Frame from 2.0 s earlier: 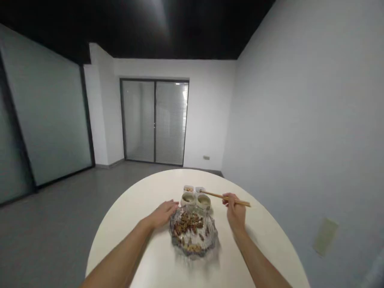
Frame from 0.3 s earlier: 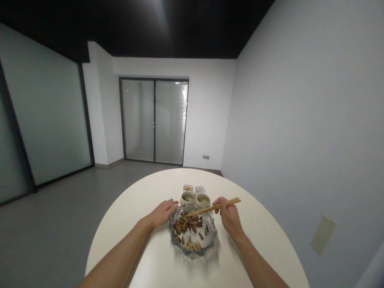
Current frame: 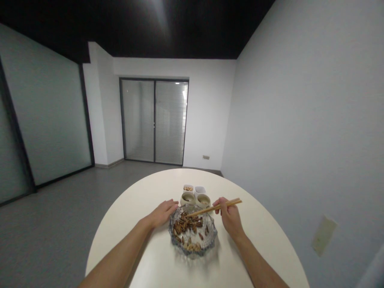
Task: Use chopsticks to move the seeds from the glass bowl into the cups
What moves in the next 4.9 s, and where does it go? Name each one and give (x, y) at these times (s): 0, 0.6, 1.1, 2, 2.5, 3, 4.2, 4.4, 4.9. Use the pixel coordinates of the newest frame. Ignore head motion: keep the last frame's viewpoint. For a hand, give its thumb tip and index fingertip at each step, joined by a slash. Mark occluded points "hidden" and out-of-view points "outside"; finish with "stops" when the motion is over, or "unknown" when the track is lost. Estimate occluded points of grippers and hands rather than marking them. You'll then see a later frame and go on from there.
pair of wooden chopsticks: (215, 208) (221, 204) (229, 197) (227, 205) (222, 211) (221, 208) stops
right hand: (220, 196)/(213, 208) (227, 194)/(218, 203) (235, 191)/(225, 195) (233, 194)/(223, 206) (222, 198)/(217, 211) (222, 198)/(217, 208) stops

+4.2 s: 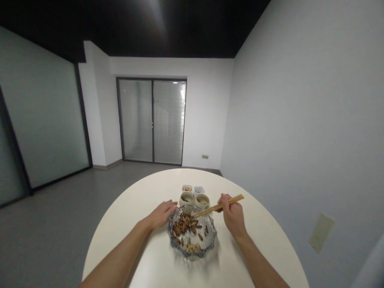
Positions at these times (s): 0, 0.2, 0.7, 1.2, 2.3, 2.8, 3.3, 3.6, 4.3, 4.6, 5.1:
pair of wooden chopsticks: (220, 206) (220, 206) (220, 208) (227, 200) (225, 207) (203, 221) (212, 210) (212, 211) (218, 215) (216, 214) (213, 213)
right hand: (223, 193)/(218, 206) (222, 194)/(218, 206) (221, 195)/(219, 208) (232, 193)/(224, 201) (231, 197)/(221, 207) (206, 207)/(202, 221) (213, 200)/(210, 210) (213, 200)/(210, 211) (212, 201)/(212, 219) (210, 202)/(210, 218) (210, 201)/(208, 214)

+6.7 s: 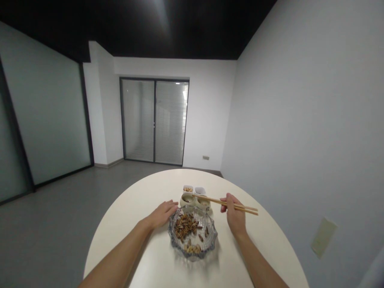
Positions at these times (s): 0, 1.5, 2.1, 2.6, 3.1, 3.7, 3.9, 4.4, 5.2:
pair of wooden chopsticks: (225, 203) (223, 212) (221, 213) (220, 212) (231, 206) (224, 203) (228, 203) (218, 222) (211, 222)
right hand: (228, 193)/(220, 200) (216, 200)/(214, 213) (212, 202)/(211, 216) (215, 201)/(211, 214) (230, 196)/(222, 203) (221, 194)/(217, 203) (229, 194)/(221, 201) (216, 203)/(216, 223) (211, 208)/(207, 225)

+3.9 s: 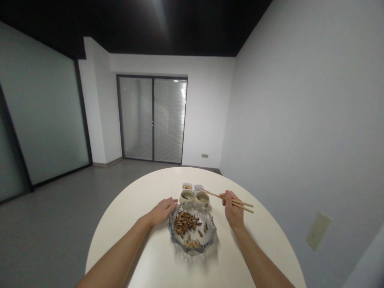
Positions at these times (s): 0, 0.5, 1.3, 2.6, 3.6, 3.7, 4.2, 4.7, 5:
pair of wooden chopsticks: (226, 199) (216, 218) (210, 218) (214, 185) (215, 214) (214, 214) (210, 217) (212, 217) (214, 215)
right hand: (227, 190)/(219, 197) (214, 199)/(214, 219) (209, 204)/(205, 221) (215, 174)/(209, 184) (214, 198)/(210, 217) (213, 199)/(209, 218) (209, 202)/(205, 219) (211, 201)/(207, 217) (215, 199)/(210, 216)

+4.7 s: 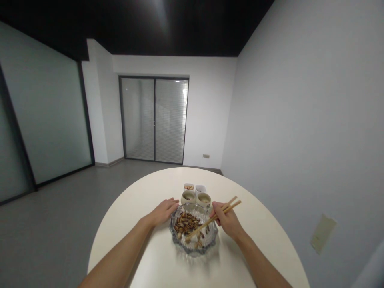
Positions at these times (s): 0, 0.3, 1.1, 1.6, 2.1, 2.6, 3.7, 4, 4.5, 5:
pair of wooden chopsticks: (214, 218) (216, 217) (215, 220) (226, 209) (239, 202) (237, 202) (209, 223) (209, 222) (210, 222) (213, 219)
right hand: (213, 202)/(209, 219) (217, 200)/(212, 217) (212, 204)/(210, 222) (228, 194)/(222, 208) (244, 190)/(233, 199) (241, 191)/(231, 200) (209, 208)/(203, 223) (209, 206)/(204, 223) (210, 206)/(205, 222) (213, 202)/(209, 218)

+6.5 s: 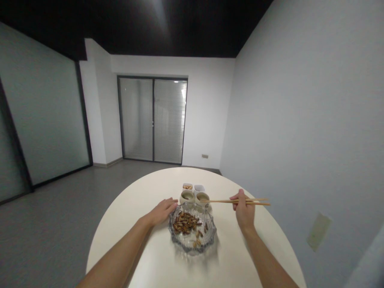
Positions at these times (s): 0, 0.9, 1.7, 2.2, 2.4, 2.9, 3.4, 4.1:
pair of wooden chopsticks: (238, 202) (210, 218) (211, 217) (209, 218) (209, 218) (211, 216) (233, 200) (238, 203)
right hand: (241, 189)/(231, 200) (209, 201)/(207, 217) (212, 200)/(208, 216) (210, 202)/(206, 218) (209, 202)/(206, 218) (214, 200)/(209, 214) (235, 189)/(226, 198) (240, 190)/(231, 203)

